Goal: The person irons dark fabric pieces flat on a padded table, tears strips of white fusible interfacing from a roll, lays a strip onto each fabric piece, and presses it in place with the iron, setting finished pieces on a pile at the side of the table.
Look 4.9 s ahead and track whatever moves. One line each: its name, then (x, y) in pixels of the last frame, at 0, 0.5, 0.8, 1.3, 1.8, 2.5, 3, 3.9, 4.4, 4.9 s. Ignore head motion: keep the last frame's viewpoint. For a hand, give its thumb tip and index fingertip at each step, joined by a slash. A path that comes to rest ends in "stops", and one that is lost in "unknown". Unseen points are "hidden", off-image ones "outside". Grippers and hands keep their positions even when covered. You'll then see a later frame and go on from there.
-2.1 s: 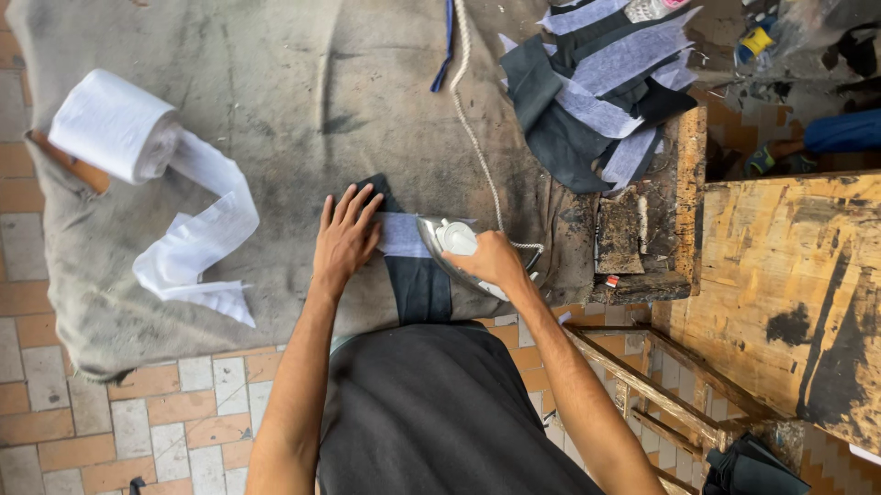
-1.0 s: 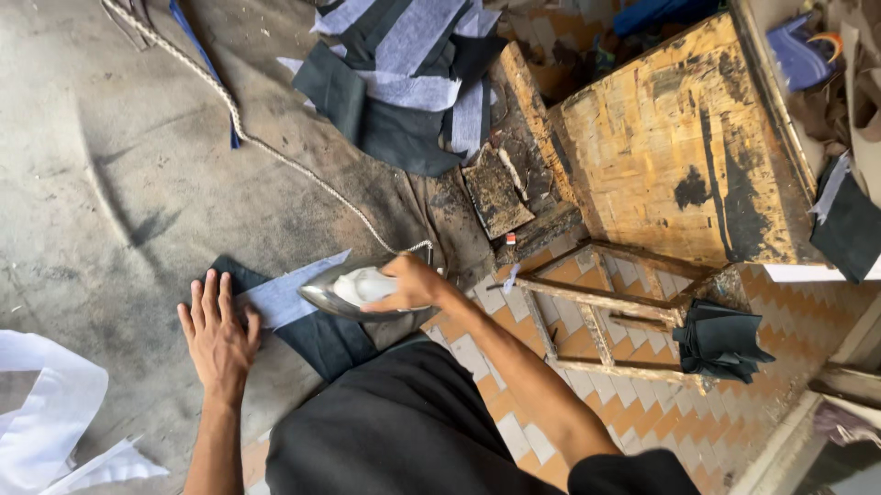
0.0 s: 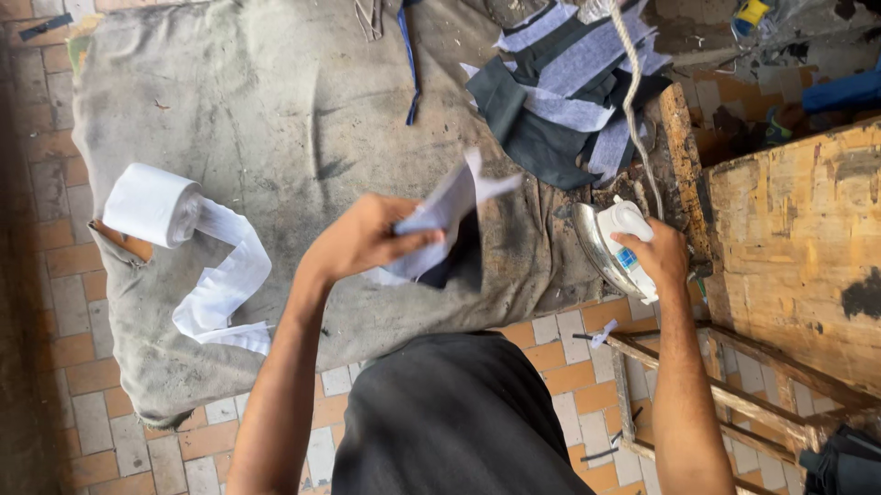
white electric iron: (617, 247) (628, 239) (629, 226) (640, 226) stops
dark fabric piece with white interfacing patch: (443, 234) (373, 236) (375, 248) (380, 257) (382, 262) (388, 238) (384, 239) (357, 211) (419, 244) (406, 246)
long white interfacing strip: (237, 272) (237, 272) (237, 272) (237, 272) (237, 272) (237, 272) (241, 263) (320, 283) (321, 287) (365, 296)
left hand: (427, 241)/(430, 226) (385, 294)/(391, 306) (403, 319)/(397, 315) (393, 325)/(381, 293) (385, 318)/(359, 288) (332, 274)/(303, 252) (290, 295)/(277, 287) (384, 247)/(374, 239) (432, 272)/(451, 269) (375, 270)/(369, 273)
right hand: (612, 234)/(632, 231) (620, 229)/(643, 217) (641, 216)/(646, 198) (446, 306)/(453, 289) (427, 314)/(436, 308) (443, 296)/(452, 279) (426, 285)/(430, 274) (410, 350)/(412, 327) (399, 354)/(405, 326) (433, 323)/(434, 297)

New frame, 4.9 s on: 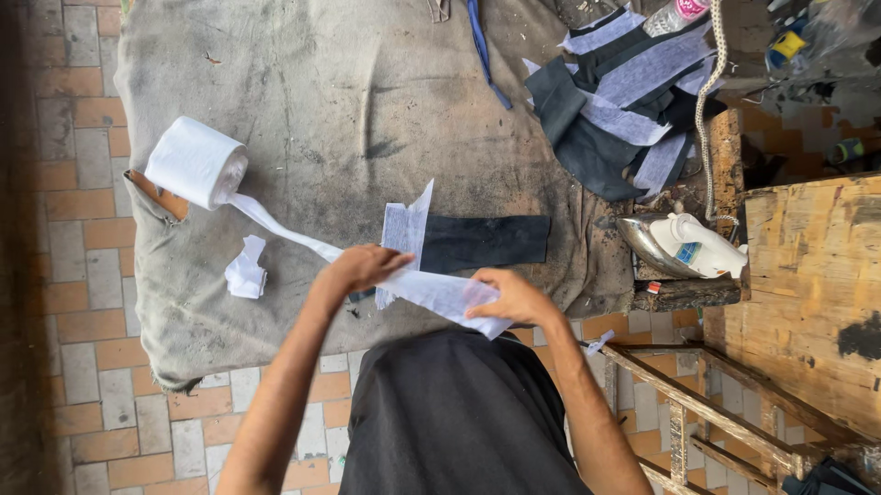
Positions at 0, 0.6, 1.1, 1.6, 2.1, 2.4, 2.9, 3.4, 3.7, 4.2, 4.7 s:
long white interfacing strip: (399, 282) (438, 268) (441, 241) (371, 280) (407, 298) (416, 280) (412, 287) (411, 292) (409, 269) (397, 277) (410, 256)
left hand: (415, 258)/(403, 259) (406, 297)/(404, 242) (441, 252)/(448, 231) (448, 296)/(447, 287) (404, 293)/(394, 281) (415, 282)/(404, 274) (403, 292)/(394, 287) (388, 305)/(371, 296) (403, 274)/(393, 275) (368, 278)/(361, 274) (382, 248)/(362, 243)
right hand: (468, 318)/(469, 291) (546, 288)/(536, 268) (537, 280)/(525, 275) (477, 296)/(484, 256) (522, 296)/(520, 281) (529, 265)/(520, 247) (526, 256)/(525, 245) (531, 266)/(526, 252) (536, 264)/(534, 243) (528, 257)/(526, 244) (529, 250)/(531, 232)

